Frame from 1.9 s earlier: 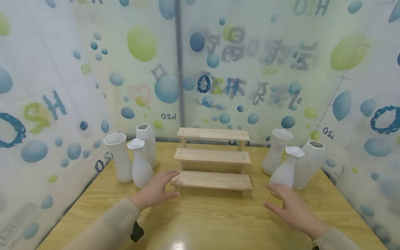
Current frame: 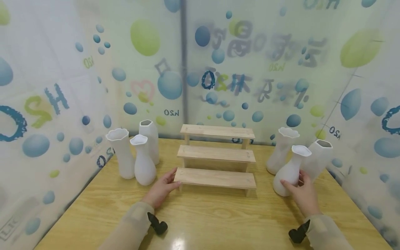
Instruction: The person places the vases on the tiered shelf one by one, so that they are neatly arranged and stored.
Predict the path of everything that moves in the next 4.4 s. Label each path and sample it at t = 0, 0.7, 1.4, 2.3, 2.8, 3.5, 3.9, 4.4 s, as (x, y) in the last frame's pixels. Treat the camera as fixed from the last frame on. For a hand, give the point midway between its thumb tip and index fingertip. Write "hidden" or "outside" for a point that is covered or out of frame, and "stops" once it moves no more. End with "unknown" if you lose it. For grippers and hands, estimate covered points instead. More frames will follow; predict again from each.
white bulbous narrow-neck vase: (290, 172) (285, 167) (273, 164) (256, 161) (248, 161) (237, 160) (233, 159) (229, 159)
right hand: (288, 174) (283, 169) (271, 167) (254, 164) unknown

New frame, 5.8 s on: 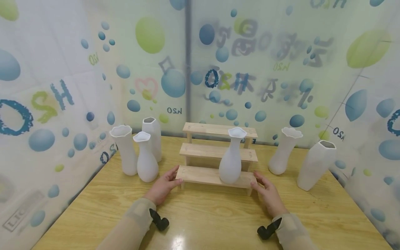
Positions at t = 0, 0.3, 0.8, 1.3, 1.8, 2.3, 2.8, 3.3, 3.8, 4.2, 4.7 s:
white bulbous narrow-neck vase: (146, 159) (146, 159) (146, 159) (146, 159) (146, 158) (146, 157) (146, 157) (148, 158) (152, 154) (157, 151) (170, 149)
left hand: (178, 172) (179, 172) (177, 171) (160, 164) (142, 162) (144, 163) (145, 163) (147, 163) (150, 159) (156, 157) (168, 156)

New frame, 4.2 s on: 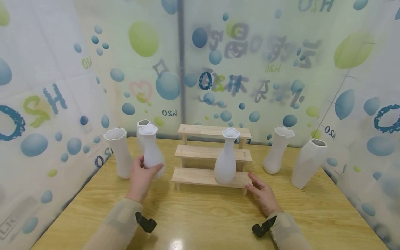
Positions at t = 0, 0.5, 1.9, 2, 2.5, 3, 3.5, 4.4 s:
white bulbous narrow-neck vase: (152, 153) (165, 151) (193, 154) (193, 154) (196, 155) (200, 156) (202, 156) (204, 156)
left hand: (151, 159) (163, 157) (191, 160) (192, 160) (195, 160) (198, 160) (200, 161) (202, 161)

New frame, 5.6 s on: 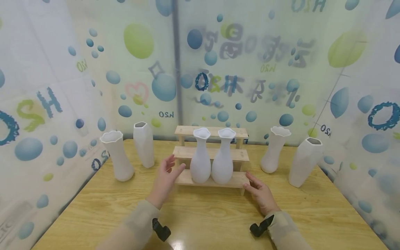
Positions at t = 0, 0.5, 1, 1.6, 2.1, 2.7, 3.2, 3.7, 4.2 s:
left hand: (175, 160) (128, 157) (103, 161) (111, 160) (117, 162) (117, 163) (117, 164) (118, 165) (124, 162)

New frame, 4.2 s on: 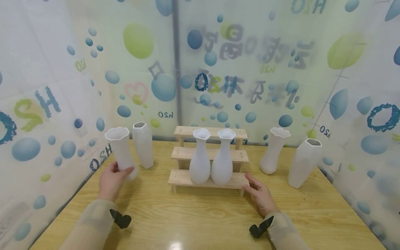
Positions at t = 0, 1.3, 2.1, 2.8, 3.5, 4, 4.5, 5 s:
white ruffled-rim vase: (123, 153) (152, 142) (168, 136) (177, 132) (184, 129) (188, 128) (192, 126) (194, 126)
left hand: (123, 163) (153, 153) (168, 147) (176, 142) (183, 139) (187, 138) (190, 138) (191, 139)

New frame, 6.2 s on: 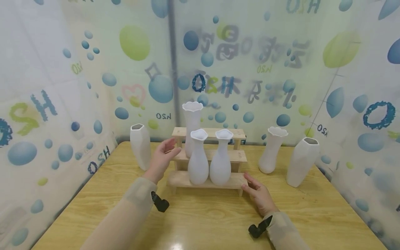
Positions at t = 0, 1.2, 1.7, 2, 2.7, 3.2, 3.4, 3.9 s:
left hand: (174, 143) (169, 175) stops
right hand: (240, 179) (240, 179) (240, 179) (245, 177) (294, 173) (302, 165) (299, 163) (298, 163)

